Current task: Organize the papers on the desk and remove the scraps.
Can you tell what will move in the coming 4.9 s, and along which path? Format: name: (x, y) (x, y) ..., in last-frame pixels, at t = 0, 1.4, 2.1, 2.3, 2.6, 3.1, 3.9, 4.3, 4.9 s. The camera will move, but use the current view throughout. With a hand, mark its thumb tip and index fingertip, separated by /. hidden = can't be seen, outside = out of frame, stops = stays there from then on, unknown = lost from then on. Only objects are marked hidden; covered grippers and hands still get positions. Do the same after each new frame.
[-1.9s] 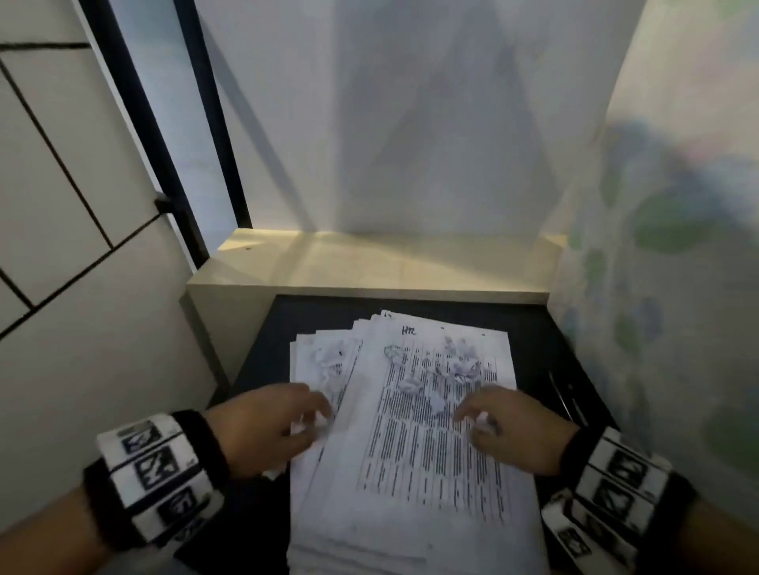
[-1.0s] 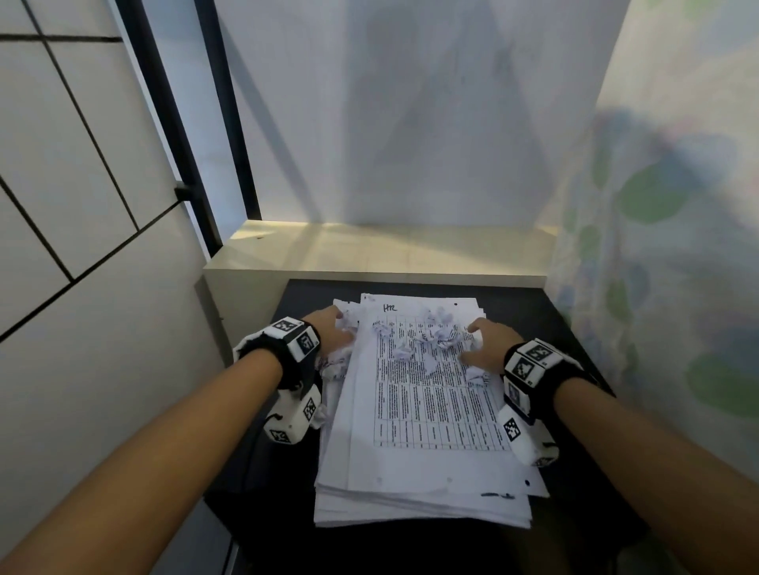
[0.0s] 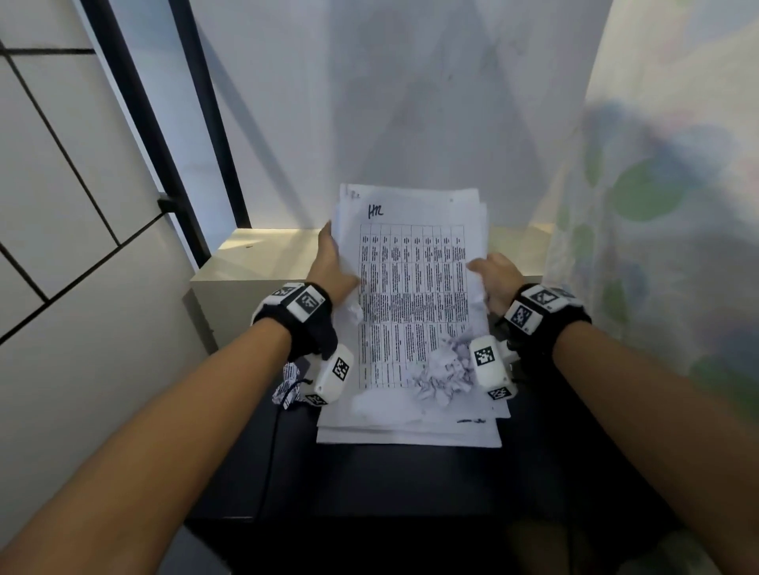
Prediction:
stack of printed papers: (412, 311) (408, 240) (418, 243) (419, 244) (419, 247) (412, 249) (413, 254) (408, 256) (414, 251)
left hand: (358, 276)/(342, 227) (329, 216)/(312, 182) (333, 224)/(328, 203) (346, 239)/(338, 219) (344, 246)/(332, 228) (350, 261)/(346, 255) (339, 222)/(334, 212) (344, 216)/(339, 203) (343, 214)/(337, 205)
right hand: (465, 263)/(467, 268) (460, 204)/(477, 162) (475, 203)/(486, 189) (465, 215)/(479, 206) (471, 231)/(484, 228) (454, 258)/(473, 247) (466, 192)/(524, 134) (358, 172)/(338, 82) (471, 195)/(532, 127)

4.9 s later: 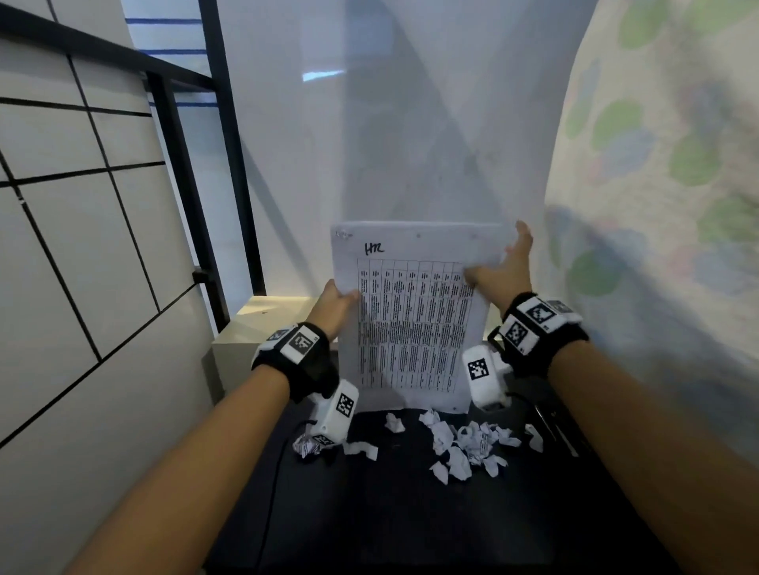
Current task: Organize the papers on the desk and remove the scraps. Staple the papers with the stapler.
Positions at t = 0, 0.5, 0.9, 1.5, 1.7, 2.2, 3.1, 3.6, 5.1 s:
stack of printed papers: (414, 318) (410, 312) (409, 310) (403, 309) (407, 311) (410, 316) (415, 330) stops
black stapler: (553, 428) (553, 428) (553, 428) (552, 412) (555, 422) (497, 175) (338, 198) (334, 178) (379, 194)
left hand: (358, 288)/(352, 281) (358, 296)/(347, 288) (359, 274)/(351, 265) (359, 273)/(351, 263) (361, 276)/(352, 265) (361, 270)/(355, 255) (361, 284)/(366, 275) (364, 290)/(369, 278) (376, 286)/(378, 279)
right hand: (460, 276)/(503, 226) (445, 290)/(454, 282) (455, 313)/(460, 297) (530, 433)/(554, 426) (529, 403)/(549, 409) (459, 188)/(482, 158) (335, 191)/(347, 182) (336, 183)/(347, 192) (369, 168)/(376, 182)

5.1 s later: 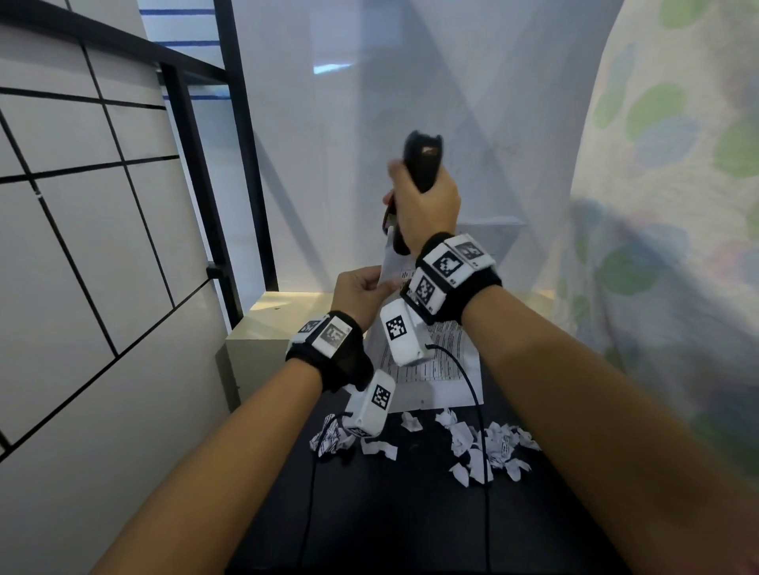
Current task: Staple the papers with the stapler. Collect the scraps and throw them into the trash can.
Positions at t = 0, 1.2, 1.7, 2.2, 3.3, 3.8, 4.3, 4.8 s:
stack of printed papers: (441, 330) (431, 315) (431, 313) (436, 320) (329, 283) (274, 370) (338, 430) (353, 435)
black stapler: (415, 184) hidden hidden hidden (589, 444) stops
left hand: (395, 282)/(397, 275) (382, 270)/(377, 258) (373, 281)/(366, 254) (378, 315)/(370, 307) (263, 326)/(255, 310) (209, 403)/(204, 386) (281, 438)/(279, 430) (301, 441)/(295, 433)
right hand: (392, 160)/(400, 173) (535, 399)/(567, 403) (480, 304)/(488, 289) (482, 320)/(487, 302) (406, 319)/(403, 324) (335, 462)/(328, 428) (464, 433)/(451, 427) (425, 442)/(417, 414)

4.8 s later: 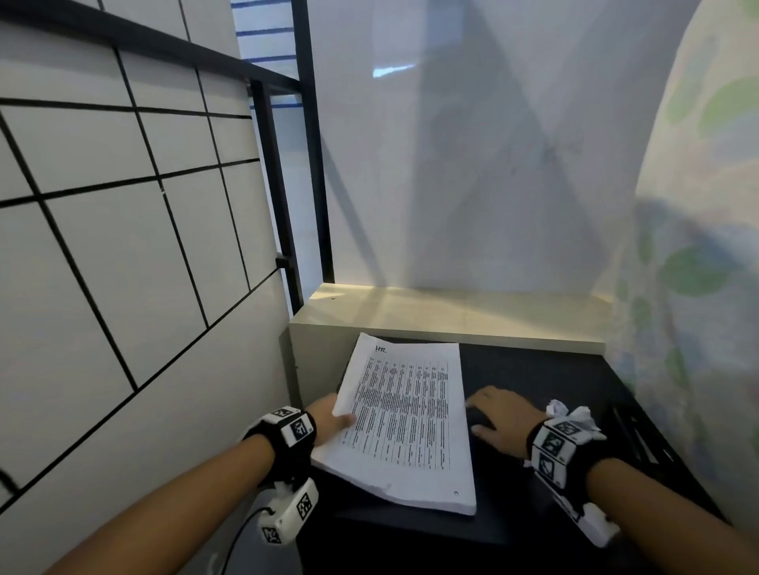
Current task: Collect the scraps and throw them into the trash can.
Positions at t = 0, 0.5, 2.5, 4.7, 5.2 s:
bunch of white paper scraps: (572, 416) (572, 416) (592, 385) (269, 552) hidden
crumpled printed paper scrap: (384, 415) (384, 415) hidden (255, 513) hidden
left hand: (356, 414)/(350, 407) (359, 440)/(339, 419) (539, 428)/(551, 436) (247, 507)/(259, 510) (272, 518)/(275, 506)
right hand: (471, 427)/(463, 401) (446, 471)/(442, 423) (580, 408)/(591, 402) outside/(271, 553) unknown

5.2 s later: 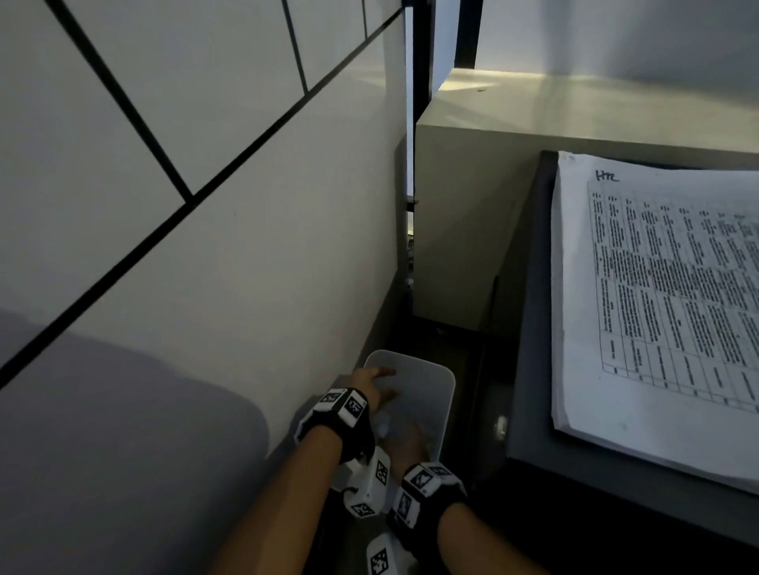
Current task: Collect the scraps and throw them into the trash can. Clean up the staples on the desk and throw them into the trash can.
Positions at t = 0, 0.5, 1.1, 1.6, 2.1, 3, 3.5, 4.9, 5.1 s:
left hand: (395, 389)/(394, 372) (381, 368)/(400, 365) outside outside outside outside outside outside outside

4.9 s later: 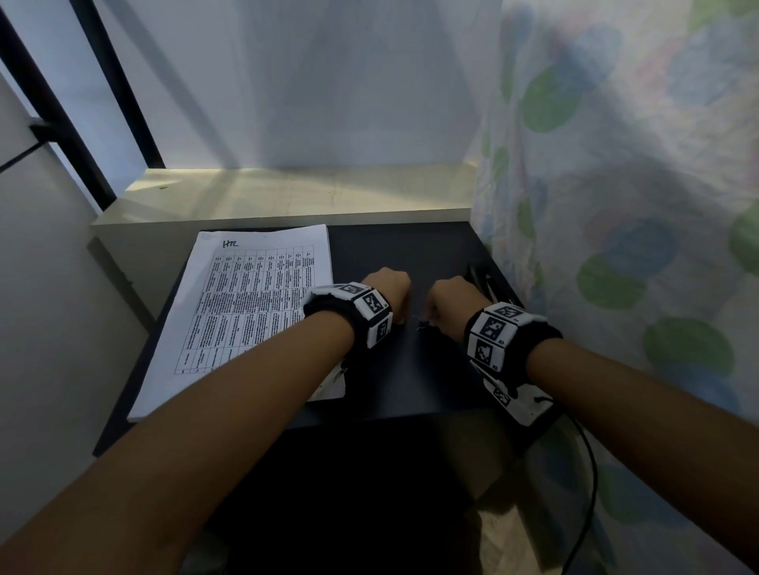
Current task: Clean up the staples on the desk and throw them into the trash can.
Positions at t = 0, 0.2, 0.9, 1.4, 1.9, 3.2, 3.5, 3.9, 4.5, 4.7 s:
left hand: (399, 318)/(399, 307) (403, 308)/(398, 301) (406, 314)/(409, 307) (397, 314)/(402, 309) (401, 324)/(404, 312) (412, 321)/(405, 307) (406, 330)/(414, 318) (415, 330)/(415, 320) (406, 308)/(397, 307) (400, 317)/(393, 311)
right hand: (431, 315)/(427, 314) (426, 320)/(426, 313) (428, 319)/(420, 315) (425, 321)/(427, 312) (442, 331)/(434, 314) (421, 325)/(417, 330) (437, 316)/(439, 324) (433, 326)/(433, 327) (437, 313)/(436, 319) (429, 314)/(427, 320)

